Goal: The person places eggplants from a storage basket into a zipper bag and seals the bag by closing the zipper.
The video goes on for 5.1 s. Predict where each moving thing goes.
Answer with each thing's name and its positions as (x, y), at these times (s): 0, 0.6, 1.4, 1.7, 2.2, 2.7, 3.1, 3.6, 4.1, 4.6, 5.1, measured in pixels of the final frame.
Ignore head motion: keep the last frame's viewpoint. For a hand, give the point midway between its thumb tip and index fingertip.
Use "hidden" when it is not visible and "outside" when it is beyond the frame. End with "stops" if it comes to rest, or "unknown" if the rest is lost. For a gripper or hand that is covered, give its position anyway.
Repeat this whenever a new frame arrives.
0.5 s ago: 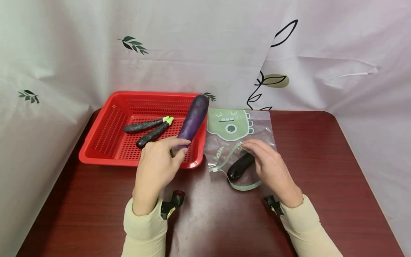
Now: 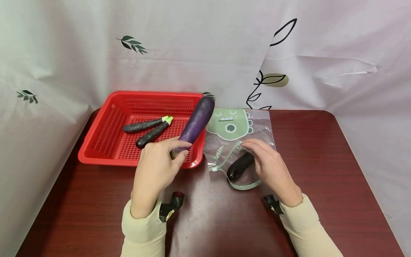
large purple eggplant: (196, 126) (201, 130) (206, 137) (208, 140) (211, 144) (211, 149) (210, 151) (211, 152) (214, 157) (216, 161) (219, 166)
left hand: (183, 149) (184, 154) (186, 161) (186, 163) (187, 166) (186, 169) (185, 171) (185, 173) (186, 177) (187, 180) (194, 185)

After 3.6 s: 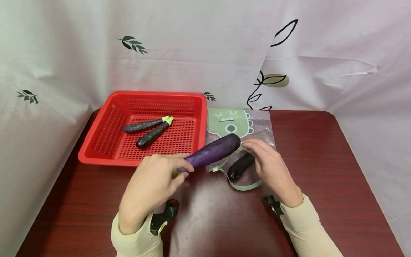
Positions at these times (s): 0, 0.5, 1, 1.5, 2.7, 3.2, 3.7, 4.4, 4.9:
large purple eggplant: (211, 153) (214, 157) (217, 162) (219, 167) (225, 168) (228, 170) (231, 171) (234, 171) (236, 168)
left hand: (185, 174) (186, 178) (188, 180) (194, 185) (207, 187) (211, 188) (216, 190) (221, 190) (225, 188)

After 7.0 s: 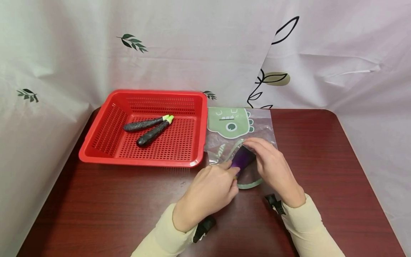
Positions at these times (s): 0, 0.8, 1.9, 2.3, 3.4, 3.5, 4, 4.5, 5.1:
large purple eggplant: (241, 160) (243, 158) (245, 156) (246, 156) (248, 154) (248, 154) (248, 152) stops
left hand: (233, 179) (236, 177) (239, 172) (241, 170) (240, 165) (239, 165) (238, 162) (239, 159) (243, 162)

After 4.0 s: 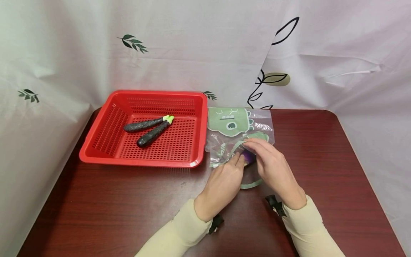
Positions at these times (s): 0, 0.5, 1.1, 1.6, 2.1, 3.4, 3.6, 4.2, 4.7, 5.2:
left hand: (239, 162) (240, 159) (243, 162) (243, 164) (246, 166) (250, 173) (249, 172) (231, 160) (213, 149) (197, 138)

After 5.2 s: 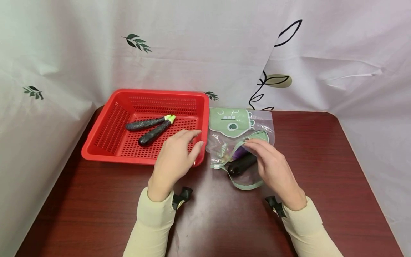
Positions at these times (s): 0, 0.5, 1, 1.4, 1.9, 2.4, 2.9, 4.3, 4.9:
left hand: (198, 138) (186, 133) (178, 130) (172, 131) (164, 132) (157, 133) (152, 133) (147, 142) (147, 143)

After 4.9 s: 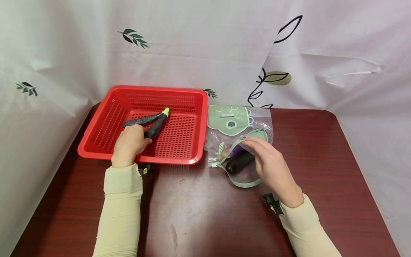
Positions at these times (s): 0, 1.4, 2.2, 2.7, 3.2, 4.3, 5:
dark eggplant with green stem: (156, 126) (155, 121) (159, 120) (167, 120) (175, 123) (193, 135) (203, 142)
left hand: (144, 141) (143, 133) (146, 132) (153, 134) (160, 136) (177, 150) (185, 156)

